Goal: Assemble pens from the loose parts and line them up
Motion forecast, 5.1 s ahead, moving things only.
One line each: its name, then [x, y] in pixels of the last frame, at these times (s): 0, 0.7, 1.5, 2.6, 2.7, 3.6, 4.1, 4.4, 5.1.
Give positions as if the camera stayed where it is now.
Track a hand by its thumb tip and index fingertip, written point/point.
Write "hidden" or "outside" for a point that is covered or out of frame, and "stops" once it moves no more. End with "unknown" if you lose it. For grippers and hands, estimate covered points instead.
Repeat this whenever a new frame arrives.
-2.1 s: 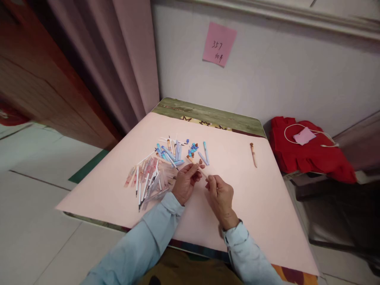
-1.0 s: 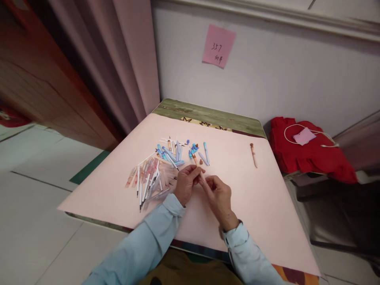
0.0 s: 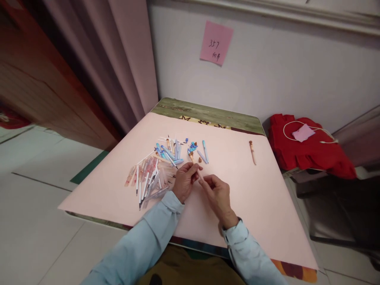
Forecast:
peach pen: [197, 170] [197, 171] [195, 175] [200, 180] [201, 180] [204, 181] [204, 177] [204, 170] [254, 150]
brown pen topper: [199, 160] [199, 160] [212, 150] [211, 160] [211, 159] [211, 158] [202, 153] [200, 151] [253, 139]
left hand: [200, 164]/[198, 168] [197, 163]/[197, 170] [196, 167]/[203, 170] [204, 172]/[207, 177] [204, 171]/[208, 176] [207, 173]/[209, 178] [205, 171]/[206, 173] [204, 168]/[206, 169] [213, 175]/[212, 175]
right hand: [201, 180]/[201, 181] [201, 181]/[200, 184] [215, 152]/[212, 150] [213, 157]/[209, 158] [213, 157]/[209, 158] [213, 155]/[206, 157] [214, 157]/[210, 161] [205, 182]/[208, 184] [259, 158]/[259, 161]

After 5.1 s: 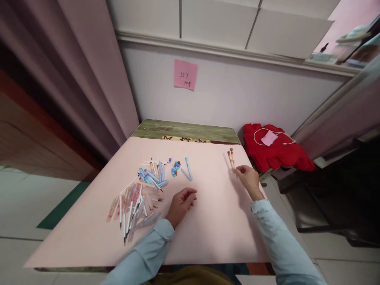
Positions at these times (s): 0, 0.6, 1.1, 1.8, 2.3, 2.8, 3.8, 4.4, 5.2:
peach pen barrel: hidden hidden hidden hidden hidden hidden [183, 183] [196, 177] [195, 170]
left hand: [196, 194]/[197, 193] [197, 193]/[197, 193] [196, 193]/[197, 193] [196, 194]/[197, 194] [195, 195]/[195, 195] [136, 174]/[135, 174] [172, 188]/[177, 186] [154, 159]/[152, 159] [177, 158]/[175, 161]
right hand: [236, 169]/[237, 171] [238, 167]/[238, 170] [238, 166]/[237, 169] [234, 164]/[233, 166] [200, 177]/[199, 180] [200, 177]/[199, 179] [191, 185]/[189, 180] [197, 179]/[198, 177] [201, 172]/[199, 176]

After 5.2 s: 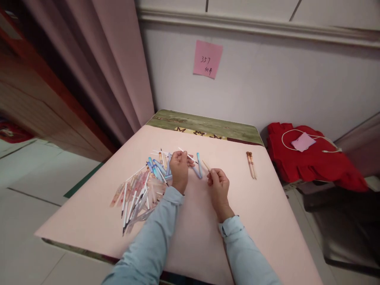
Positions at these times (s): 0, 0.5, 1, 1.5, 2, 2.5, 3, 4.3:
peach pen barrel: [207, 167] [203, 169] [199, 170] [198, 171] [199, 173] [209, 169] [207, 178] [207, 183]
white ink refill: [188, 155] [184, 157] [185, 158] [196, 164] hidden hidden hidden hidden
left hand: [187, 150]/[185, 154] [180, 152]/[180, 156] [184, 153]/[183, 157] [197, 158]/[195, 161] [200, 160]/[200, 158] [179, 155]/[180, 153] [155, 152]/[153, 150] [196, 179]/[197, 180]
right hand: [213, 171]/[210, 174] [210, 173]/[209, 178] [205, 174]/[204, 178] [200, 176]/[199, 175] [200, 177]/[198, 177] [210, 171]/[209, 172] [208, 178]/[208, 181] [212, 177]/[212, 182]

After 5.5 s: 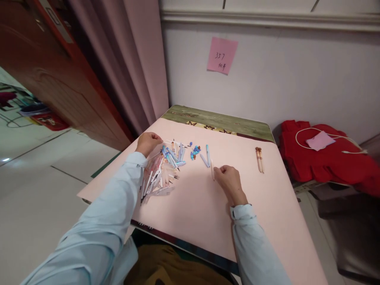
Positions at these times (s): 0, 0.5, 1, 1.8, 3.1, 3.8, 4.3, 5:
peach pen barrel: [213, 172] [213, 172] [213, 172] [213, 172] [212, 168] [206, 176] [206, 176] [201, 187]
left hand: [163, 142]/[160, 142] [162, 157]/[160, 154] [160, 149]/[157, 147] [165, 151]/[168, 150] [167, 163]/[169, 164] [169, 144]/[167, 145] unknown
right hand: [218, 170]/[219, 177] [219, 170]/[220, 177] [220, 170]/[220, 177] [219, 169]/[219, 177] [213, 176]/[216, 183] [220, 179]/[221, 190] [215, 179]/[218, 189] [204, 191]/[205, 195]

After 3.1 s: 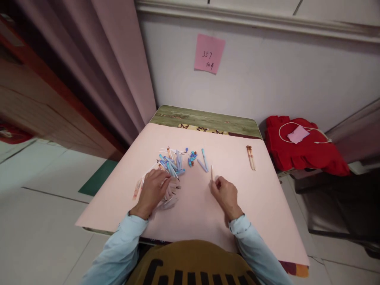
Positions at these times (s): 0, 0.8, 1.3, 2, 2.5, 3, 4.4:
peach pen barrel: [212, 174] [208, 184] [208, 184] [205, 195] [202, 198] [203, 193] [212, 181]
left hand: [170, 178]/[171, 178] [166, 154]/[164, 155] unknown
right hand: [213, 182]/[216, 187] [221, 185]/[222, 194] [217, 186]/[220, 193] [208, 198]/[209, 201] [206, 202]/[207, 204] [206, 200]/[207, 201] [214, 187]/[215, 187]

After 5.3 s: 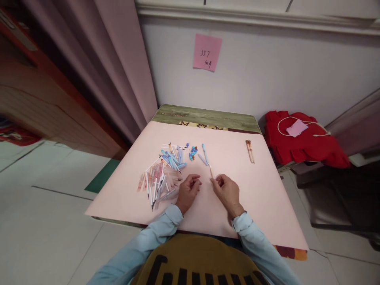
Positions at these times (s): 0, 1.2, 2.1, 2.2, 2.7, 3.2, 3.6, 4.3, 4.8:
peach pen barrel: [211, 173] [211, 169] [212, 165] [212, 166] [213, 168] [206, 174] [209, 172] hidden hidden
peach and orange pen cap: [171, 149] hidden [169, 141] [174, 142] [197, 170] [201, 171] [197, 176] [199, 182] [198, 184]
left hand: [200, 181]/[200, 178] [171, 149]/[171, 146] [175, 143]/[171, 146] [179, 146]/[176, 149] [202, 171]/[199, 174] [201, 170]/[200, 167] [197, 175]/[196, 169] [198, 182]/[199, 179] [197, 184]/[198, 182]
right hand: [213, 179]/[217, 183] [208, 171]/[209, 176] [213, 167]/[214, 173] [213, 167]/[213, 173] [202, 175]/[201, 175] [206, 175]/[206, 171] [202, 181]/[201, 178] [191, 159]/[189, 156] [186, 161]/[183, 162]

